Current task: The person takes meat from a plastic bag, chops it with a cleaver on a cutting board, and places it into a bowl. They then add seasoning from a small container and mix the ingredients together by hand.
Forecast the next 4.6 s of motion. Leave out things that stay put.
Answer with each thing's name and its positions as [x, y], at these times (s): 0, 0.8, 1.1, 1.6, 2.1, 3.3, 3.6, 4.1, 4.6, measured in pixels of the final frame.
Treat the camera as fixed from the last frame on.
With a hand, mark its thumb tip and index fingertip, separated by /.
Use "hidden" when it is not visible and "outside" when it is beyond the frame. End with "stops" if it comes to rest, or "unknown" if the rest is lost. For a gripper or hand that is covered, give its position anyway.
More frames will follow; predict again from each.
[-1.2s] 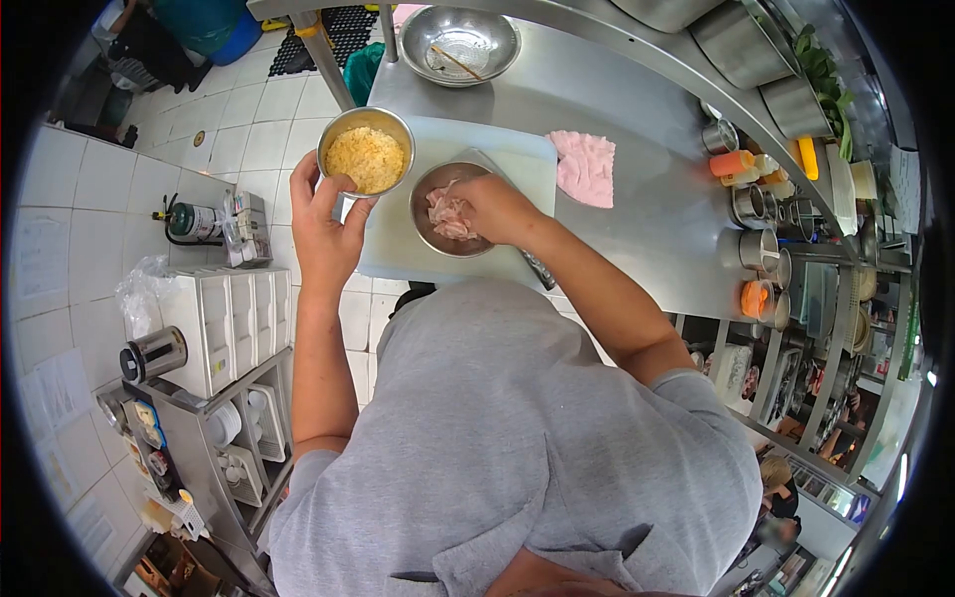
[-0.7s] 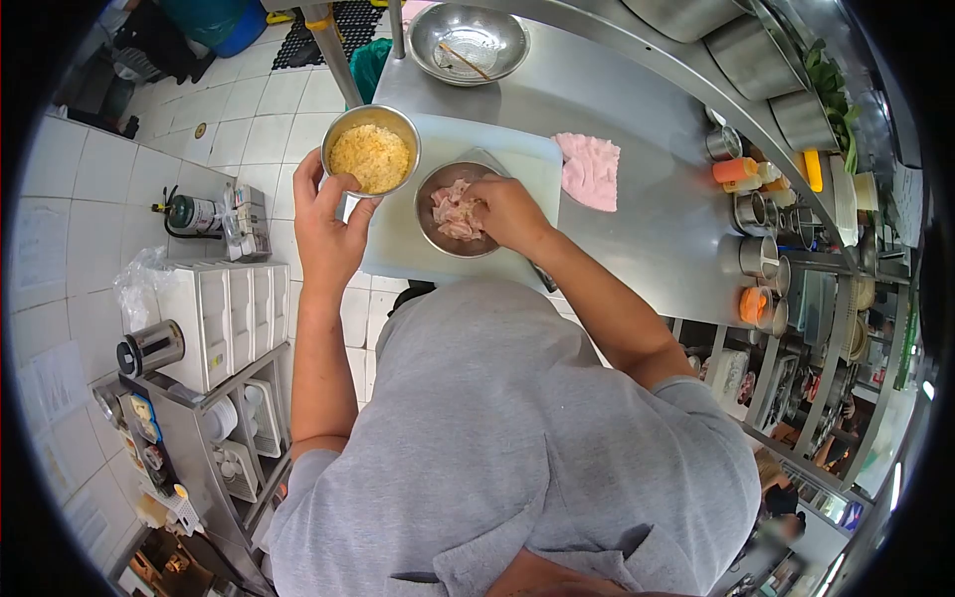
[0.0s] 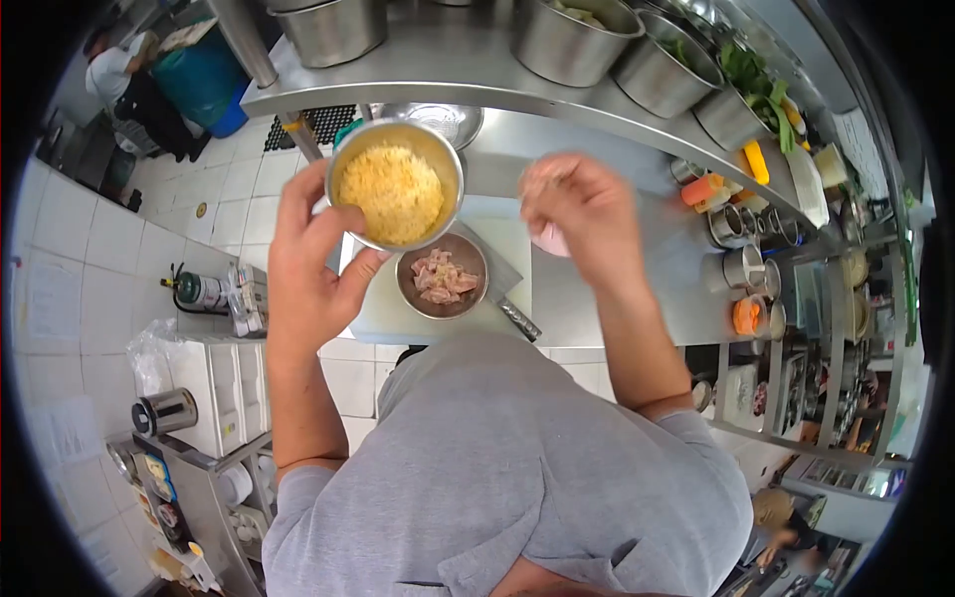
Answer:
small steel container of yellow seasoning: [395, 185] [475, 44] hidden hidden hidden hidden hidden hidden hidden
chopped raw meat: [442, 278] [442, 278] [442, 278] [424, 277] [423, 273] [417, 276] [420, 292] [418, 284] [417, 277]
left hand: [392, 249]/[362, 223] [465, 105]/[424, 80] [464, 49]/[440, 15] [402, 284]/[400, 283] [397, 293]/[403, 292] stops
right hand: [523, 197]/[520, 187] [638, 223]/[634, 208] [542, 241]/[536, 232] [422, 282]/[428, 263] [415, 284]/[428, 264] [410, 285]/[422, 268] [410, 287]/[419, 279] stops

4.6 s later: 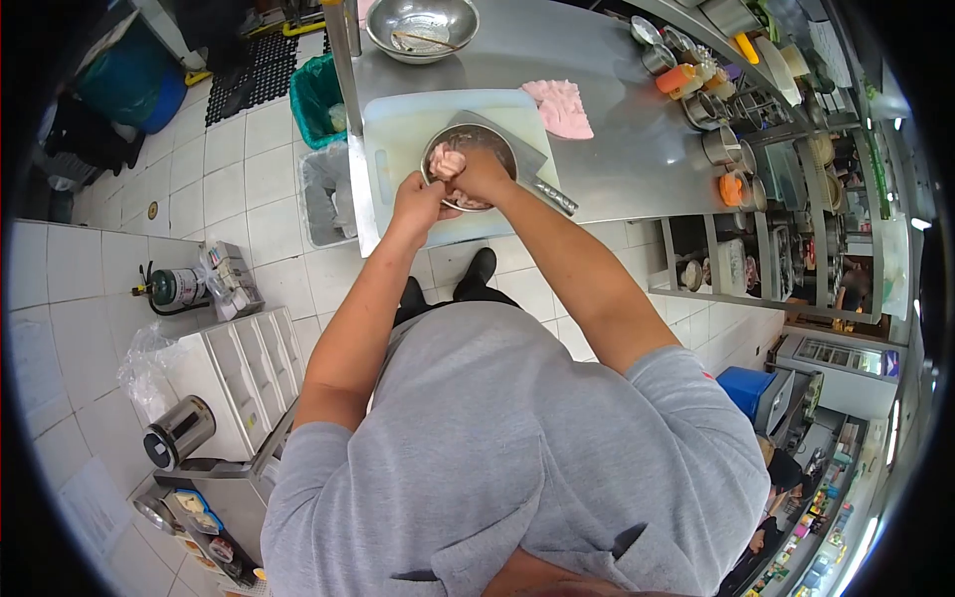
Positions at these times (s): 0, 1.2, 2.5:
left hand: [443, 182]/[441, 184] [439, 183]/[437, 186] [439, 178]/[435, 165]

